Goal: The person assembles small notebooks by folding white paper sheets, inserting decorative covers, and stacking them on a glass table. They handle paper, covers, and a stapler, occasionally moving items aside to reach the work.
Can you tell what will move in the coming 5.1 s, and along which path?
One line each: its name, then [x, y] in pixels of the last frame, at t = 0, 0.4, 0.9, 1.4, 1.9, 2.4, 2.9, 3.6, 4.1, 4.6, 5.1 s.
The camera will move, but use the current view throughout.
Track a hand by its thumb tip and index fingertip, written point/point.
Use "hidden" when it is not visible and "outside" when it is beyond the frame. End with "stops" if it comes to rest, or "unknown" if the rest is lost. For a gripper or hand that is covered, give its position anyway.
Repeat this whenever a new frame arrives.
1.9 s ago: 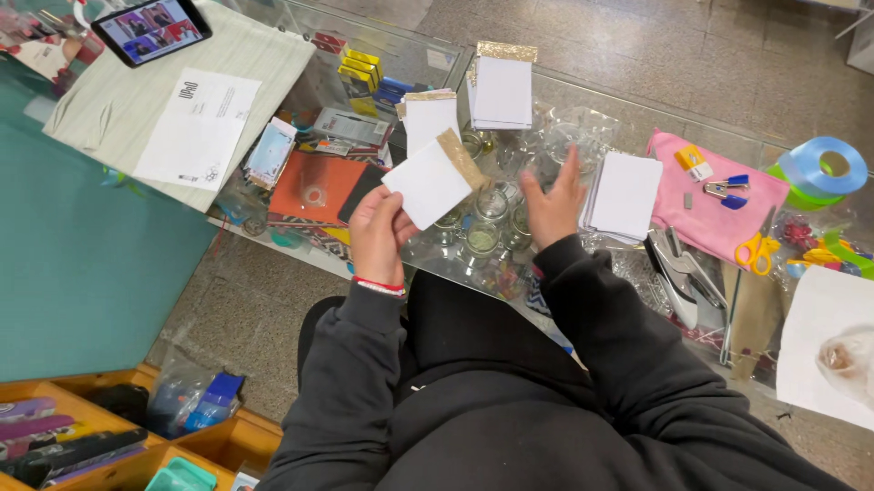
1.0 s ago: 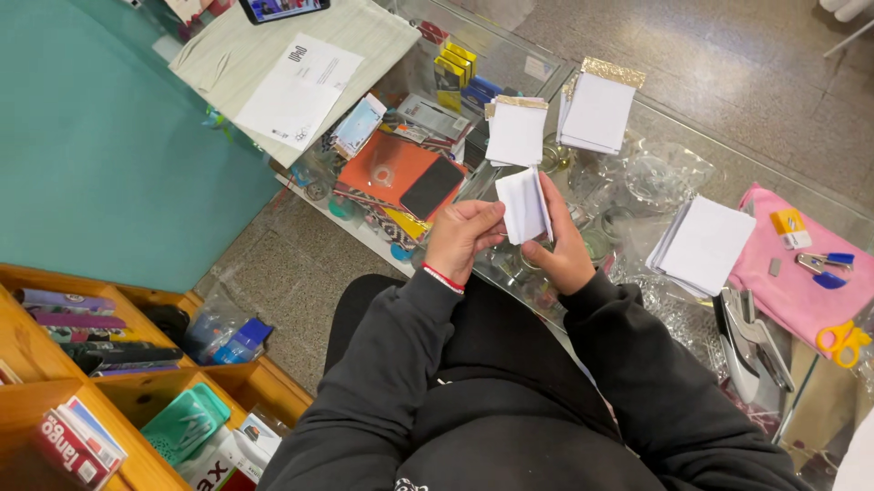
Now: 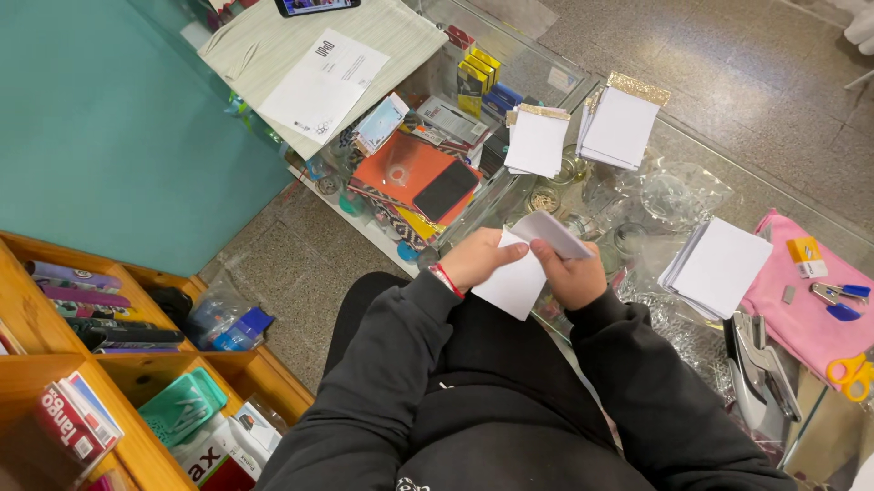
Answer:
small white paper pad: [533, 255] [561, 235] [567, 212] [558, 232] [543, 253] [564, 237] [564, 221] [553, 240] [568, 227] [617, 209] [605, 228]
gold glitter cover strip: hidden hidden hidden hidden hidden hidden hidden [518, 223] [516, 227] [495, 213] [510, 214]
left hand: [525, 248]/[523, 258] [531, 245]/[526, 252] [517, 220]/[522, 215] [514, 228]/[514, 226] [527, 242]/[516, 256] [528, 240]/[514, 258] [520, 220]/[530, 201] [534, 238]/[529, 252] [520, 239]/[519, 252] [488, 224]/[492, 234] [509, 221]/[507, 235]
right hand: [530, 246]/[539, 257] [561, 218]/[566, 214] [544, 236]/[546, 215] [547, 232]/[553, 222] [531, 242]/[534, 240] [560, 221]/[572, 212] [524, 259]/[541, 248] [538, 241]/[528, 260] [554, 232]/[547, 226] [627, 216]/[621, 204] [633, 256]/[603, 230]

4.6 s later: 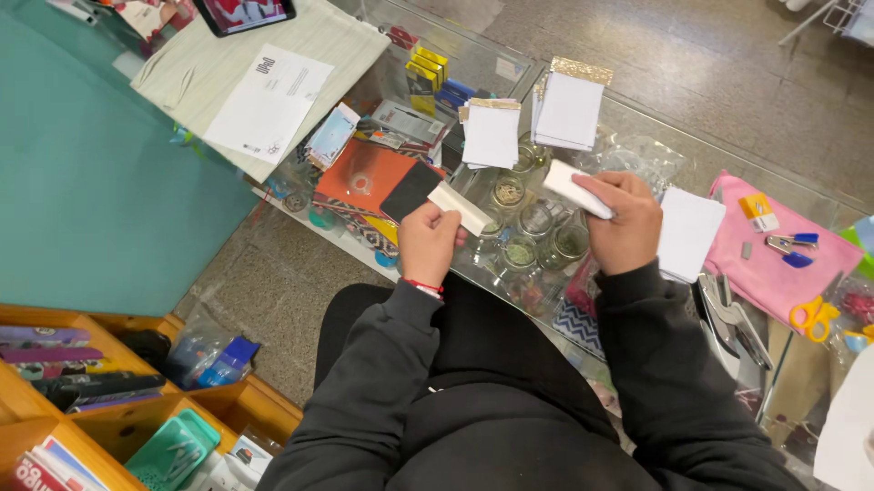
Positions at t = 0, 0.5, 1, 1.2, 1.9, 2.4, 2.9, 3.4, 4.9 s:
small white paper pad: [578, 190] [569, 209] [577, 207] stops
gold glitter cover strip: [460, 209] [473, 210] [477, 220] [475, 224] [490, 218] [501, 211] [495, 217] [506, 211] [325, 123]
left hand: [455, 221]/[460, 231] [474, 215]/[475, 230] [484, 224]/[483, 234] [485, 224]/[483, 228] [494, 218]/[490, 217] [488, 213]/[493, 215] [491, 220]/[492, 220] [490, 229]/[489, 233] [310, 129]/[311, 130]
right hand: [588, 194]/[581, 184] [600, 232]/[568, 211] [502, 227]/[495, 205] [508, 229]/[498, 210] [519, 227]/[510, 211] [526, 221]/[519, 205] [513, 228]/[508, 216] [527, 221]/[522, 208] [517, 232]/[519, 210]

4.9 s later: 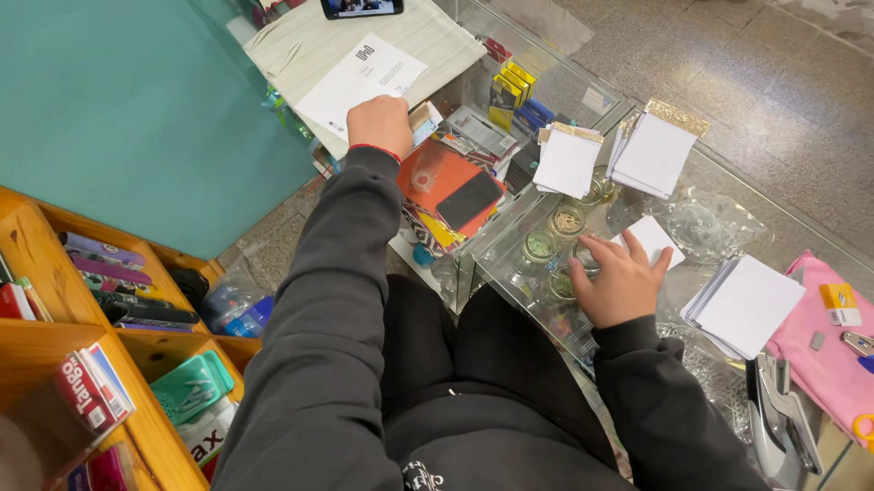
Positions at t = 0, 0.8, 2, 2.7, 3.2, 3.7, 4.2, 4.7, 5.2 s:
small white paper pad: [567, 162] [570, 164] [543, 111] [574, 225] [593, 241] [581, 258] [565, 273] [575, 267] [573, 266]
left hand: [396, 120]/[396, 121] [552, 186]/[558, 183] [506, 114]/[508, 103] [539, 218]/[545, 211] [553, 229]/[554, 231] [542, 247]/[541, 239] [555, 265]/[543, 281] stops
right hand: [572, 262]/[579, 241] [589, 260]/[599, 242] [583, 253]/[594, 232] [550, 261]/[609, 202] [551, 269]/[568, 235] [580, 244]/[584, 249] [547, 258]/[560, 253] [568, 260]/[573, 246] [564, 255]/[570, 246]

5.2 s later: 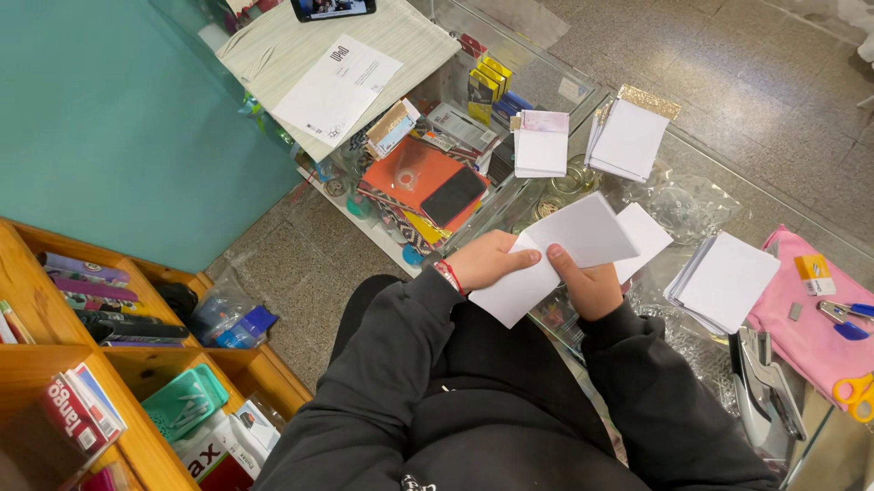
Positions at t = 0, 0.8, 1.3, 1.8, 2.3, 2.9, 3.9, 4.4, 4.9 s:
small white paper pad: [557, 254] [578, 218] [574, 217] [570, 218] [546, 254] [537, 268] [562, 247] [564, 246] [575, 237]
left hand: [539, 258]/[527, 275] [532, 235]/[538, 229] [528, 222]/[533, 226] [516, 222]/[513, 231] [521, 249]/[519, 230] [532, 258]/[521, 266] [540, 238]/[529, 236] [535, 244]/[529, 256] [533, 246]/[526, 257]
right hand: [548, 244]/[554, 235] [587, 233]/[570, 247] [580, 231]/[562, 235] [559, 268]/[561, 218] [557, 240]/[558, 218] [548, 256]/[548, 258] [516, 278]/[525, 268] [538, 249]/[534, 262] [554, 243]/[556, 238]

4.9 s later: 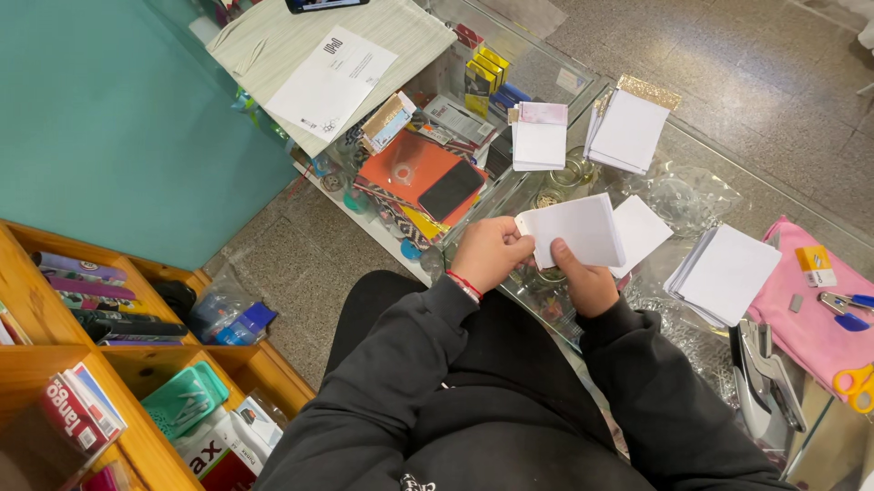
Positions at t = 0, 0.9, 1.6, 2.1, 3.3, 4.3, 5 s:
small white paper pad: [575, 232] [594, 236] [623, 234] [632, 233] stops
left hand: [532, 241]/[525, 252] [514, 226]/[510, 239] [506, 224]/[505, 237] [518, 229]/[516, 241] [531, 235]/[530, 241] [529, 234]/[530, 232] [527, 236]/[532, 240]
right hand: [553, 238]/[555, 232] [587, 227]/[582, 204] [665, 225]/[636, 197] [537, 246]/[534, 221] [548, 245]/[540, 234] stops

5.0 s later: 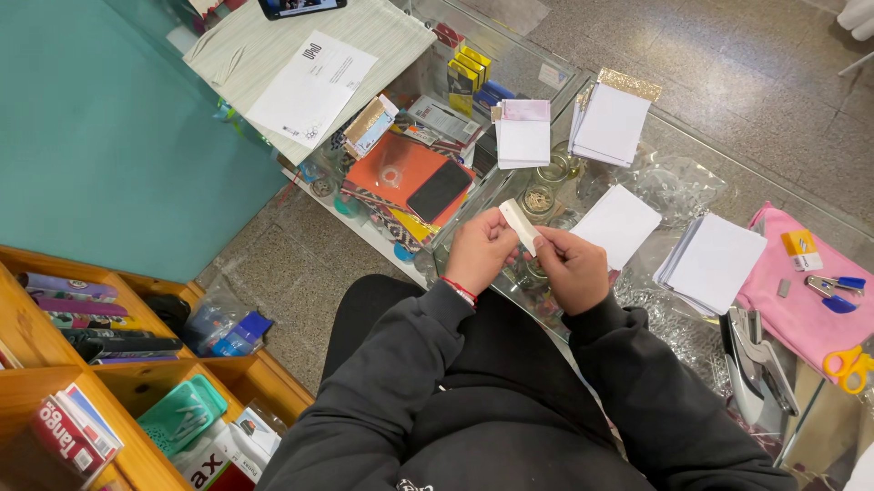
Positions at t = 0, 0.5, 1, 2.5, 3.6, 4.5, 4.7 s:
narrow gold patterned cover strip: [522, 228] [536, 218] [530, 221] hidden [363, 124] stops
left hand: [515, 233]/[519, 236] [510, 233]/[507, 235] [524, 224]/[528, 219] [401, 124]/[393, 116] [515, 167]/[512, 157] [520, 161]/[517, 101] [520, 161]/[516, 100]
right hand: [537, 239]/[530, 227] [550, 230]/[543, 220] [546, 239]/[547, 205] [539, 243]/[531, 222] [581, 250]/[573, 227] [568, 245]/[575, 223] [565, 245]/[574, 223]

